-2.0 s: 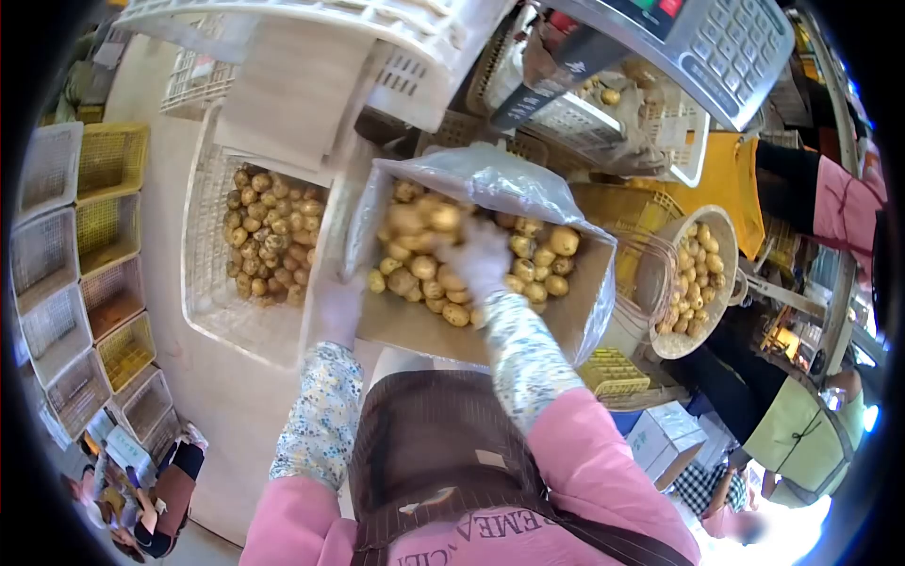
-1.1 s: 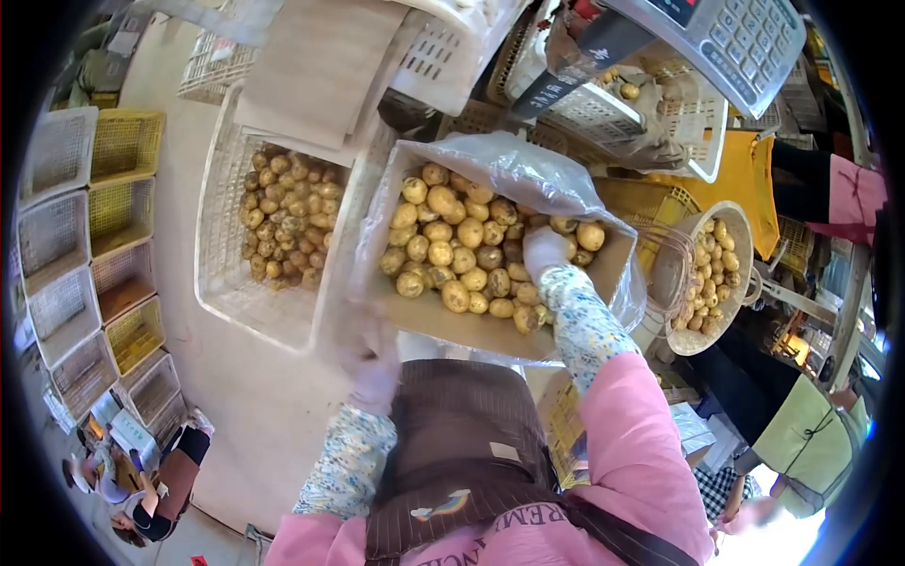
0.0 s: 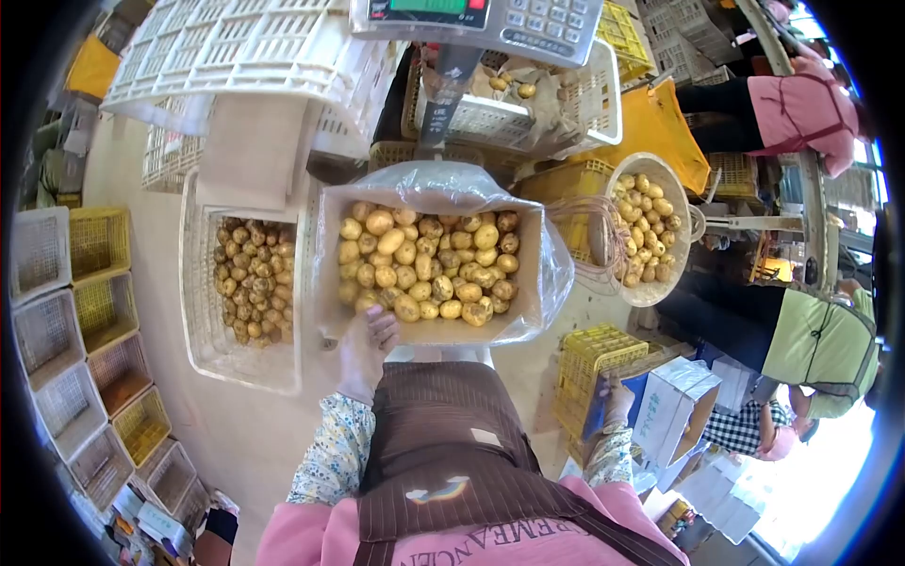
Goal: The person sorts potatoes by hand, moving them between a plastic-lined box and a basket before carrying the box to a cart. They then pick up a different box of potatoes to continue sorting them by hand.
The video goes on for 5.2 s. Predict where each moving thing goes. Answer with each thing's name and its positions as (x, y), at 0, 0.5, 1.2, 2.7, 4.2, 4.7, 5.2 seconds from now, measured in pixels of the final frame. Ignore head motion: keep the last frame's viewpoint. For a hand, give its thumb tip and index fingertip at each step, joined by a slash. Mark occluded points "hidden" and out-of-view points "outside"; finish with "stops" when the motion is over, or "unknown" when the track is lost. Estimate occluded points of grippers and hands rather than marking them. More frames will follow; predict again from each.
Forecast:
round yellow potato: hidden hidden (549, 298) (631, 414) hidden hidden hidden
handful of yellow potatoes: hidden hidden hidden hidden (638, 244) (652, 225) (658, 218)
left hand: (365, 313)/(377, 309) (447, 271)/(447, 264) (525, 294)/(544, 285) (642, 411)/(636, 410) (620, 213)/(603, 211) (645, 198)/(632, 205) (676, 222)/(652, 213)
right hand: (608, 375)/(608, 377) (624, 299)/(621, 294) (574, 316)/(576, 280) (626, 420)/(638, 401) (678, 237)/(664, 240) (675, 212)/(654, 217) (667, 206)/(645, 212)

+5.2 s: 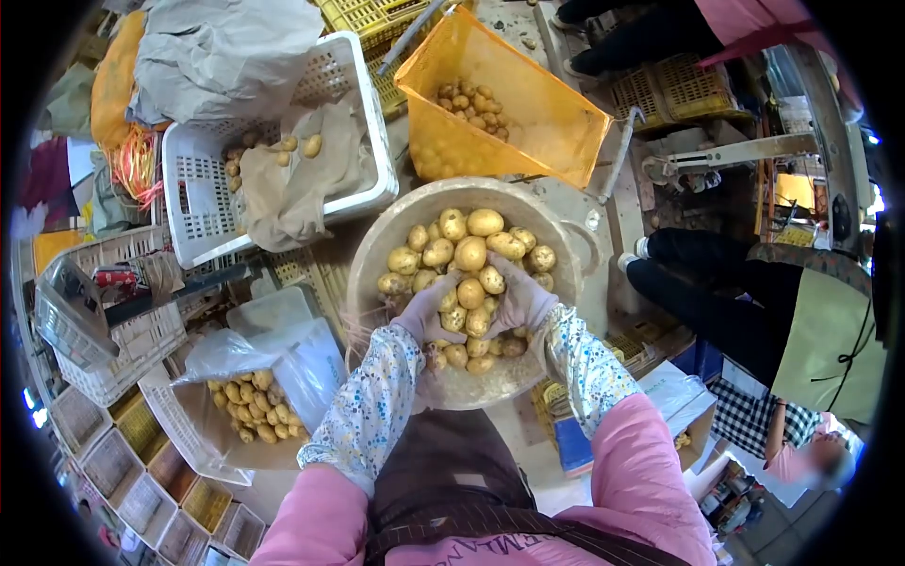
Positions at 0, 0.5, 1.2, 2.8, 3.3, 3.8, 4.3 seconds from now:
plastic-lined cardboard box of potatoes: (259, 396) (259, 396) (259, 396) (284, 376) (315, 355) stops
handful of yellow potatoes: (471, 290) (464, 356) hidden hidden hidden hidden hidden
length of pinkish twine: hidden hidden hidden hidden hidden (251, 440) (384, 468)
left hand: (478, 310)/(470, 275) (442, 338)/(453, 323) (219, 481)/(228, 469) (222, 453)/(228, 440) (200, 451)/(206, 441) (198, 425)/(194, 416) (269, 445)/(269, 433)
right hand: (493, 256)/(463, 273) (482, 318)/(448, 319) (333, 469)/(328, 459) (274, 445)/(271, 432) (226, 476)/(229, 464) (355, 478)/(371, 469) (504, 506)/(501, 505)

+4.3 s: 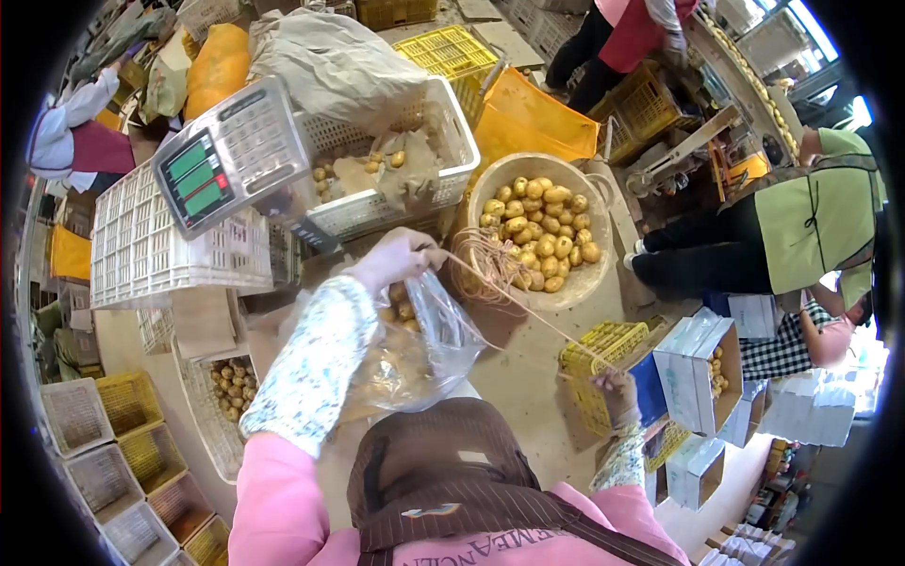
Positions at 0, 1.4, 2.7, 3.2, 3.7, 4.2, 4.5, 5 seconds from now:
plastic-lined cardboard box of potatoes: (389, 347) (355, 341) (340, 349) (390, 390) (511, 503) (565, 543) (568, 547) (582, 546)
left hand: (441, 261)/(433, 266) (307, 324)/(314, 325) (273, 403)/(267, 388) (369, 351)/(367, 337) (529, 475)/(528, 466) (606, 520)/(608, 515) (603, 525)/(604, 522) (593, 498)/(590, 497)
right hand: (609, 375)/(605, 378) (338, 270)/(349, 237) (421, 348)/(432, 341) (455, 448)/(456, 441) (509, 565)/(507, 562) outside outside (511, 539)/(506, 539)

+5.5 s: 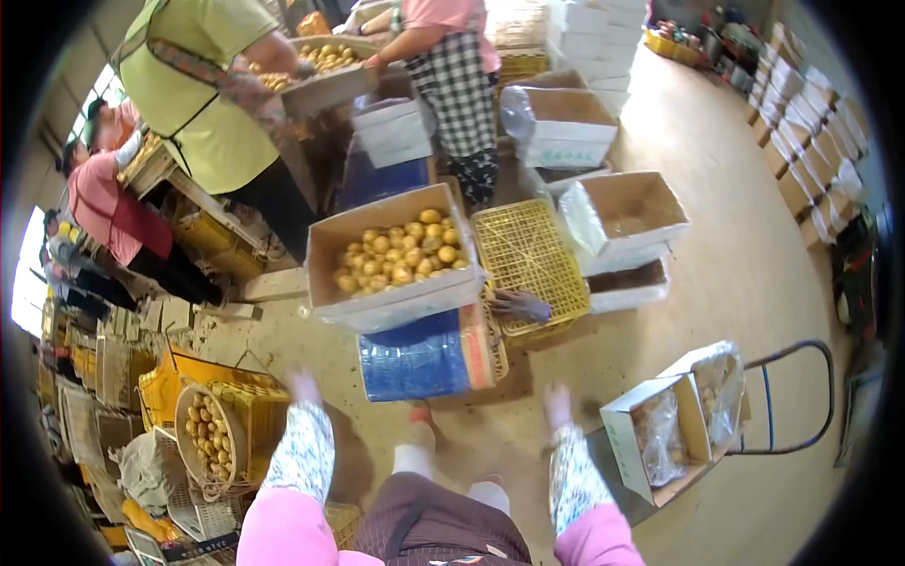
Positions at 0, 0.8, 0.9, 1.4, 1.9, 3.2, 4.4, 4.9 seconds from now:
plastic-lined cardboard box of potatoes: (396, 258) (401, 277) (410, 290) (421, 337) (408, 326) stops
blemished brownish potato: hidden hidden hidden hidden (369, 341) (389, 356) hidden hidden
left hand: (307, 362)/(302, 362) (324, 284)/(319, 291) (328, 294)/(321, 298) (337, 357)/(328, 363) (356, 336)/(374, 334) (375, 344)/(398, 345) (338, 357)/(328, 341) (357, 328)/(372, 320)
right hand: (540, 383)/(539, 385) (475, 273)/(482, 274) (477, 299)/(483, 299) (455, 305)/(448, 292) (374, 347)/(368, 330) (401, 350)/(402, 346) (417, 319)/(419, 298) (370, 343)/(372, 328)

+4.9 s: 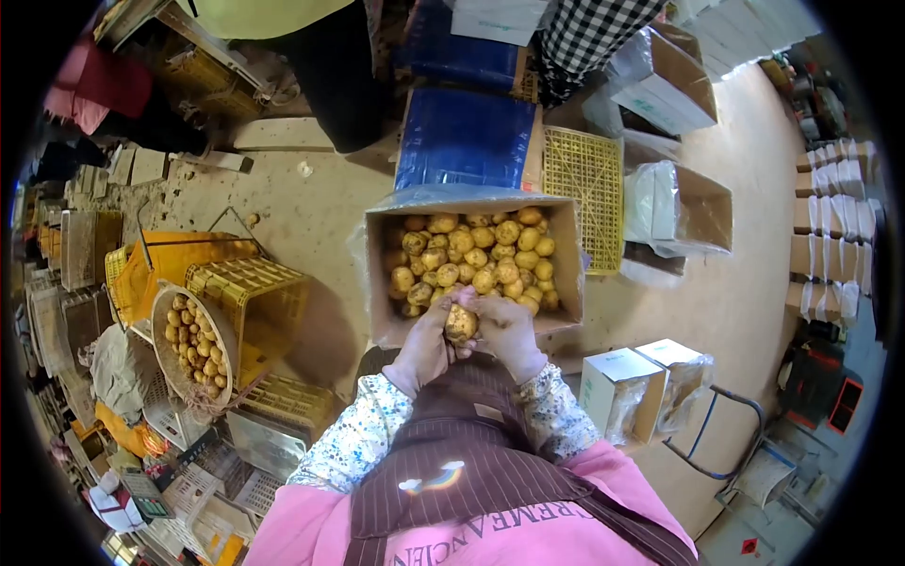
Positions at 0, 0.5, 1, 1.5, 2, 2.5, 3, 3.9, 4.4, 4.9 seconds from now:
plastic-lined cardboard box of potatoes: (474, 266) (474, 266) (474, 266) (472, 271) (431, 289) (447, 275) (447, 273) (463, 278) (464, 268) (416, 339)
spotted yellow potato: (461, 323) (491, 340) hidden hidden hidden hidden hidden hidden hidden hidden
left hand: (452, 303)/(471, 292) (484, 328)/(499, 316) (439, 308)/(426, 290) (385, 278)/(361, 281) (339, 275)/(329, 281) (354, 286)/(343, 297) (365, 285)/(358, 288) (373, 293)/(365, 293) (376, 286)/(362, 290) (348, 401)/(344, 399)
right hand: (467, 325)/(466, 301) (496, 347)/(498, 312) (584, 352)/(586, 343) (563, 278)/(575, 283) (539, 314)/(540, 296) (546, 295)/(554, 298) (548, 289)/(556, 291) (558, 290)/(569, 288) (554, 283)/(564, 281) (509, 321)/(509, 302)

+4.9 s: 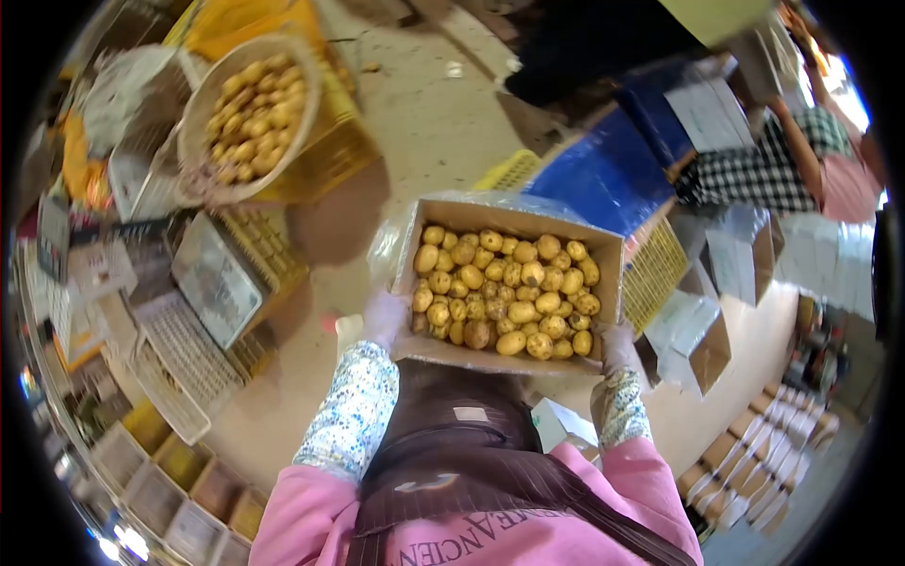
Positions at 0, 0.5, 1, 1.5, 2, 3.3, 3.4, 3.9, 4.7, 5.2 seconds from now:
plastic-lined cardboard box of potatoes: (506, 286) (258, 328) (257, 296) (279, 298) stops
small brownish potato: hidden hidden hidden hidden hidden (267, 286) (243, 305) (156, 390) hidden hidden
left hand: (402, 297)/(393, 291) (201, 384)/(203, 381) (219, 356)/(218, 353) (216, 309)/(206, 300) (212, 311)/(216, 305) (262, 355)/(267, 342) (261, 357)/(262, 348) (207, 391)/(204, 384) (190, 420)/(187, 411) (177, 402)/(176, 393)
right hand: (593, 327)/(600, 312) (325, 316)/(326, 298) (271, 266)/(279, 255) (240, 322)/(239, 311) (253, 334)/(262, 311) (265, 299)/(266, 267) (249, 307)/(251, 263) (167, 387)/(161, 368) (233, 377)/(236, 357) (253, 324)/(266, 306)

